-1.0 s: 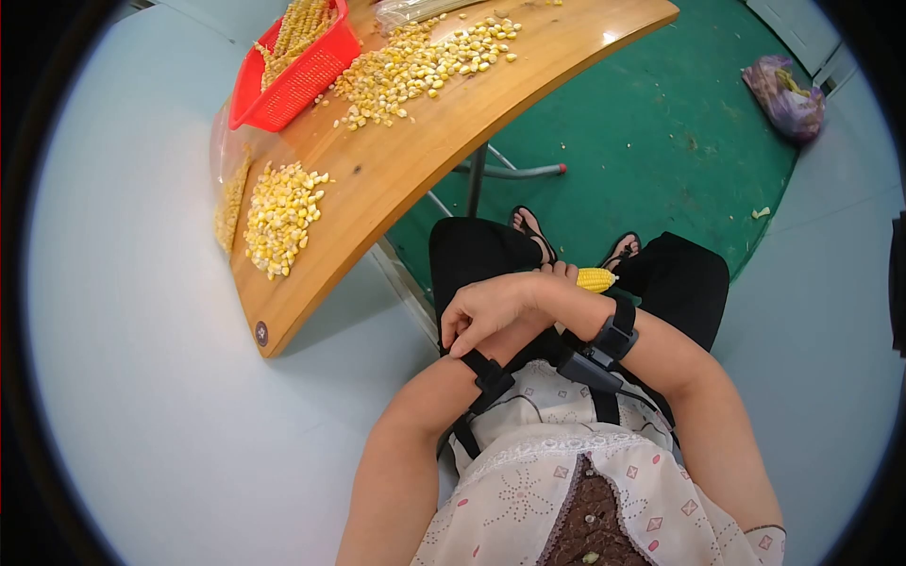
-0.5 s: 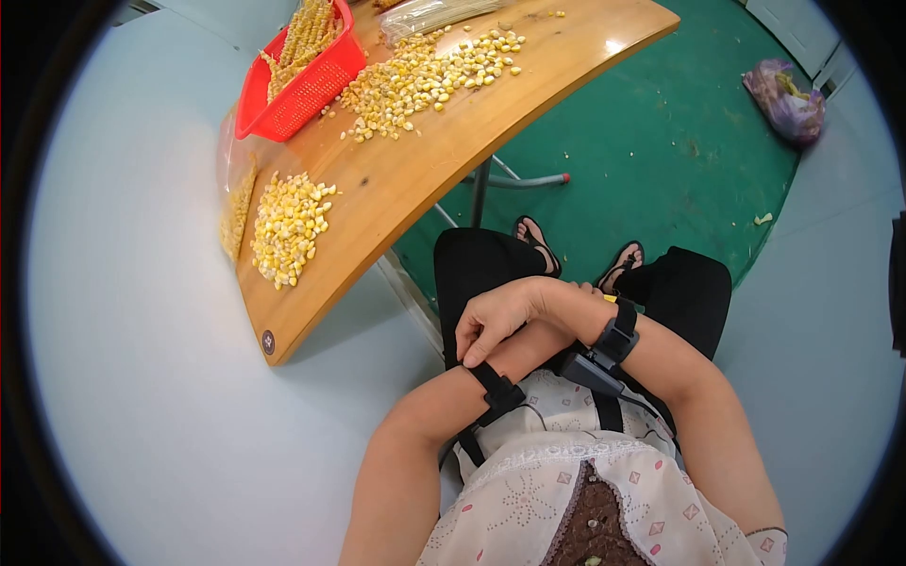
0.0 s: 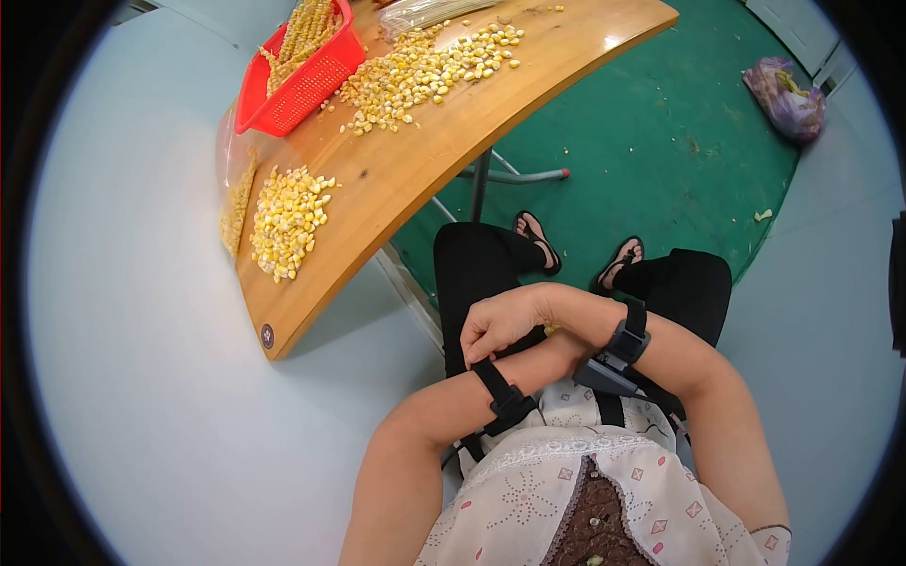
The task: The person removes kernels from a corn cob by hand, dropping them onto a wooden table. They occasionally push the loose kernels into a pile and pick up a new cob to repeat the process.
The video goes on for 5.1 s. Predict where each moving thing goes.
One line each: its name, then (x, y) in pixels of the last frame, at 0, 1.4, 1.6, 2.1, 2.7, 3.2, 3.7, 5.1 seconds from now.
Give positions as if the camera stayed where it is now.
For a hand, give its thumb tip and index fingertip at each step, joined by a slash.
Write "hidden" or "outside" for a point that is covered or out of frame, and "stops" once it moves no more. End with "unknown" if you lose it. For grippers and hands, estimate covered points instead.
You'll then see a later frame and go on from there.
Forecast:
yellow corn cob: (549, 328) (558, 336) (555, 340) (549, 319) (543, 295) (542, 240) (490, 222) (552, 240)
left hand: (602, 340)/(599, 322) (614, 351)/(615, 335) (610, 350)/(612, 335) (587, 349)/(588, 334) (582, 317)/(583, 303) (545, 265)/(523, 234) (490, 206)/(491, 212) (546, 229)/(554, 233)
right hand: (467, 362)/(481, 366) (463, 345)/(467, 340) (465, 352)/(470, 345) (469, 363)/(473, 355) (473, 352)/(477, 347) (507, 346)/(524, 344) (488, 354)/(491, 357) (579, 211)/(583, 229)

